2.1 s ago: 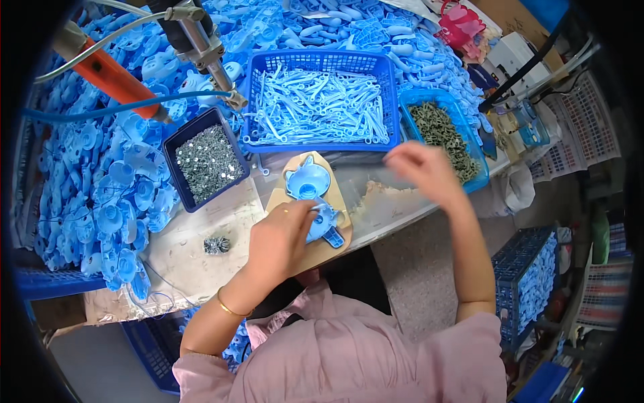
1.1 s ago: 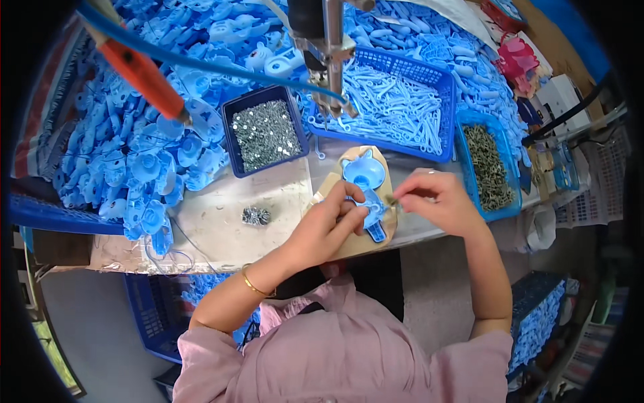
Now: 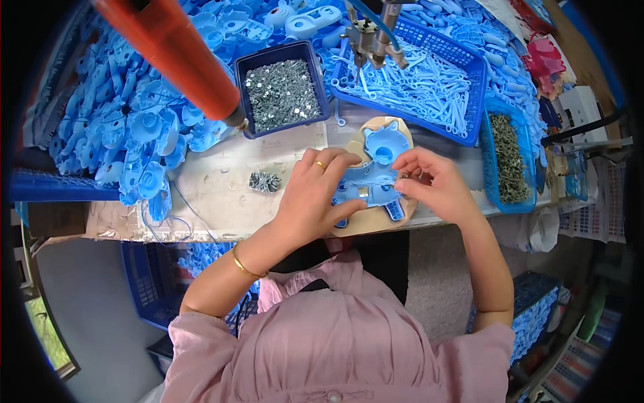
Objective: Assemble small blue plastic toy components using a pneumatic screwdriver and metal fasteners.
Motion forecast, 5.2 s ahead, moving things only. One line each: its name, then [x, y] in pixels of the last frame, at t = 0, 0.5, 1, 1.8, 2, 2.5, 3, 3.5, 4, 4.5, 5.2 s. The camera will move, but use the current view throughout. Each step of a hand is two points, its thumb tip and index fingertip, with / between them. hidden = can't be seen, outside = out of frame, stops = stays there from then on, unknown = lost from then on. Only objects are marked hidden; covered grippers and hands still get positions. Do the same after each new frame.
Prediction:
orange electric screwdriver: [176, 55] [176, 55] [215, 32] outside [336, 21] [350, 24] [407, 39] [403, 60] [386, 98] [382, 86] [144, 36]
black pneumatic screwdriver: [372, 30] [372, 30] [372, 30] [372, 30] [372, 30] [372, 30] [372, 30] [372, 30] [372, 30] [419, 34] [475, 47]
blue cat-shaped toy shell: [370, 179] [372, 178] [369, 179] [340, 188] [340, 188] [340, 188] [340, 188] [340, 188] [336, 195] [341, 194] [374, 174]
left hand: [360, 201]/[358, 161] [351, 194]/[350, 169] [349, 193]/[344, 190] [282, 111]/[277, 110] [281, 114]/[278, 114] [285, 104]/[275, 104] [345, 180]/[333, 169] [358, 195]/[343, 179] [356, 210]/[341, 170] [361, 213]/[344, 161] [374, 217]/[379, 197]
right hand: [397, 186]/[396, 171] [389, 184]/[389, 172] [390, 186]/[386, 177] [233, 67]/[233, 22] [275, 89]/[273, 52] [296, 82]/[292, 55] [322, 105]/[312, 69] [328, 128]/[320, 93] [335, 140]/[333, 123] [321, 144]/[323, 125] [463, 2]/outside

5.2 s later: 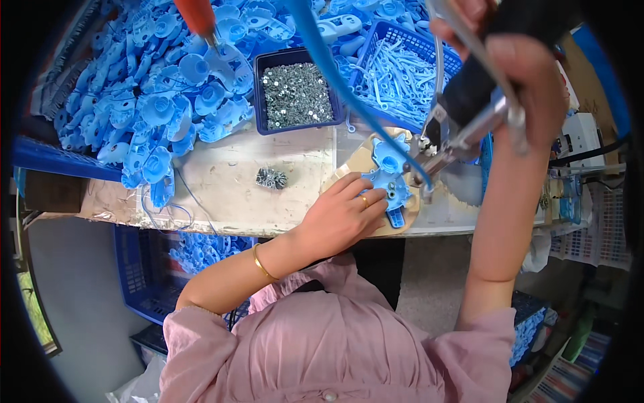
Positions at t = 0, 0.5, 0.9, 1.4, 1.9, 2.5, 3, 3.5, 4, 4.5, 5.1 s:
black pneumatic screwdriver: [488, 71] [512, 105] [510, 79] hidden hidden hidden hidden hidden hidden hidden hidden
blue cat-shaped toy shell: [386, 179] [390, 177] [413, 185] [184, 281] hidden hidden hidden hidden hidden hidden hidden
blue cat-shaped toy shell: [228, 69] [228, 69] [228, 69] [228, 69] [228, 69] [228, 69] [228, 69] [228, 69] [228, 69] [203, 160] [382, 182]
blue toy leg piece: hidden hidden hidden hidden [484, 144] [387, 203] [331, 195] [349, 195] [344, 215] stops
blue toy leg piece: hidden hidden hidden hidden hidden hidden hidden [406, 200] [395, 207] [392, 204] hidden
left hand: [377, 223]/[384, 204] [378, 216]/[384, 204] [376, 220]/[382, 209] [183, 297]/[168, 266] [397, 235]/[411, 192] [366, 228]/[378, 199] [323, 239]/[323, 208] [347, 234]/[353, 209] [235, 116]/[235, 98] [185, 182]/[187, 187] [353, 215]/[359, 163]
right hand: [491, 37]/outside [477, 111]/[478, 60] outside [497, 101]/[501, 94] [486, 157]/[486, 146] [508, 71]/[512, 57] [512, 58]/[512, 52] [405, 200]/[394, 186] [386, 191]/[384, 179] [372, 202]/[365, 186] [393, 216]/[384, 199]

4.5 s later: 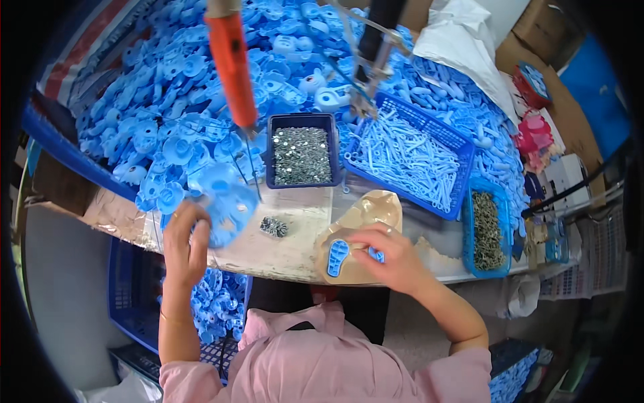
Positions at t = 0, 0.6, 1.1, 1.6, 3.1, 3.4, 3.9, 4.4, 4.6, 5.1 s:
orange electric screwdriver: [232, 69] [232, 69] [232, 69] [232, 69] [348, 87] [359, 87] [216, 56] stops
blue cat-shaped toy shell: [223, 201] [368, 235] [360, 238] stops
blue toy leg piece: [375, 254] hidden hidden [380, 267] stops
bunch of thin blue strings: hidden hidden hidden hidden hidden hidden hidden hidden [184, 127] [162, 125]
left hand: [203, 217]/[202, 222] [342, 263]/[349, 219] [339, 270]/[345, 224] [343, 255]/[346, 227] [286, 86]/[286, 85] [113, 91]/[113, 76] [180, 158]/[190, 115] [140, 129]/[154, 108] [151, 126]/[172, 103] [156, 126]/[164, 120]
right hand: [358, 251]/[353, 238] [376, 265]/[369, 251] [367, 269]/[359, 254] [378, 237]/[383, 232] [325, 109]/[343, 84] [328, 114]/[343, 86] [333, 146]/[349, 97] [394, 200]/[387, 196] [386, 209]/[379, 205] [382, 217]/[377, 214]

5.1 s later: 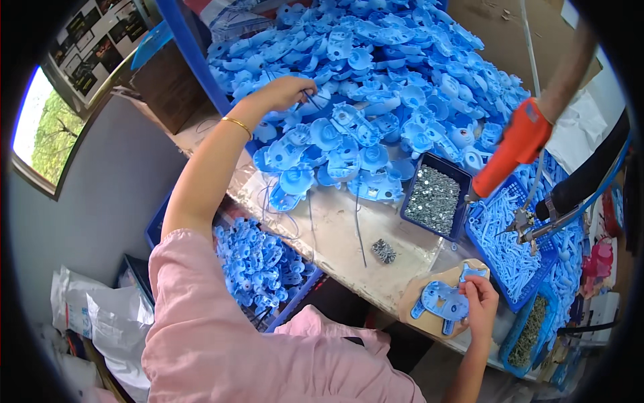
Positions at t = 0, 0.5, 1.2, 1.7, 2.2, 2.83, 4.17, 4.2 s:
bunch of thin blue strings: [310, 99] [257, 196] [257, 188] [104, 179] [115, 180] [213, 158] [219, 141] [220, 141]
left hand: [303, 96]/[313, 95] [254, 206]/[256, 183] [240, 201]/[245, 191] [82, 189]/[83, 183] [99, 197]/[95, 177] [259, 188]/[247, 162] [211, 162]/[203, 141] [215, 170]/[206, 149]
right hand: [468, 284]/[465, 279] [464, 290]/[461, 284] [440, 295]/[437, 290] [444, 289]/[440, 283] [435, 295]/[433, 289] [428, 297]/[426, 291] [430, 305]/[428, 300] [430, 305]/[428, 300]

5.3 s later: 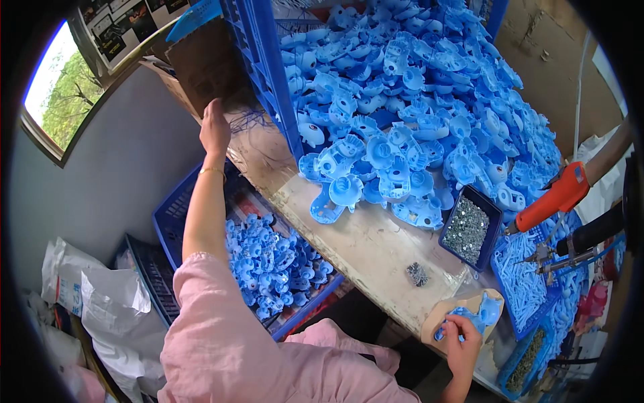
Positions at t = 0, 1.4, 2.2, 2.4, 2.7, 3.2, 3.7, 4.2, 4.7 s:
thin blue lever with ring end: hidden hidden hidden hidden hidden hidden [488, 327] [484, 339] [481, 327]
bunch of thin blue strings: [247, 121] [248, 134] stops
left hand: [220, 115]/[217, 100] [237, 99]/[236, 93] [356, 244]/[343, 263] [413, 341]/[405, 334] [437, 361]/[431, 355] [464, 351]/[457, 350] [483, 329]/[487, 323] [483, 340]/[481, 339] [480, 324]/[477, 325]
right hand: [451, 323]/[449, 319] [452, 329]/[451, 324] [482, 333]/[481, 327] [517, 328]/[515, 323] [537, 302]/[539, 298] [539, 285]/[542, 280] [502, 340]/[507, 329] [525, 346]/[526, 344] [529, 345]/[529, 341]

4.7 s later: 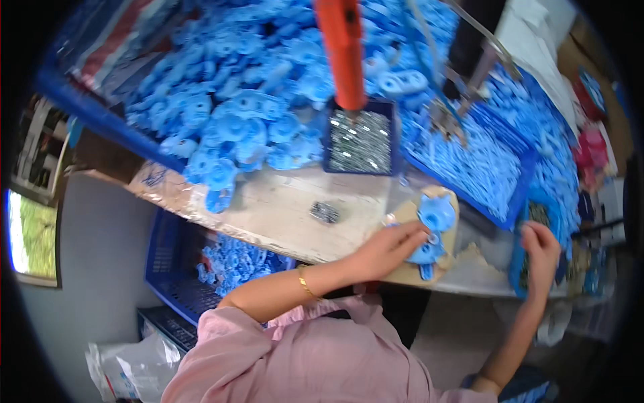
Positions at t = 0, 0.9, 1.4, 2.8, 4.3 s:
orange electric screwdriver: [342, 48] [342, 48] [342, 48] [342, 48] [435, 96]
blue cat-shaped toy shell: [431, 240] [431, 240] [414, 236] [413, 235] hidden
thin blue lever with ring end: [431, 238] [414, 247] [411, 241] [409, 240] hidden
left hand: [424, 235]/[428, 237] [421, 252]/[411, 241] [408, 254]/[410, 229] [394, 241]/[390, 236] [366, 157]/[357, 152]
right hand: [526, 230]/[524, 226] [435, 243]/[429, 238] [432, 247]/[430, 240] [428, 243]/[429, 236] [388, 117]/[395, 100]

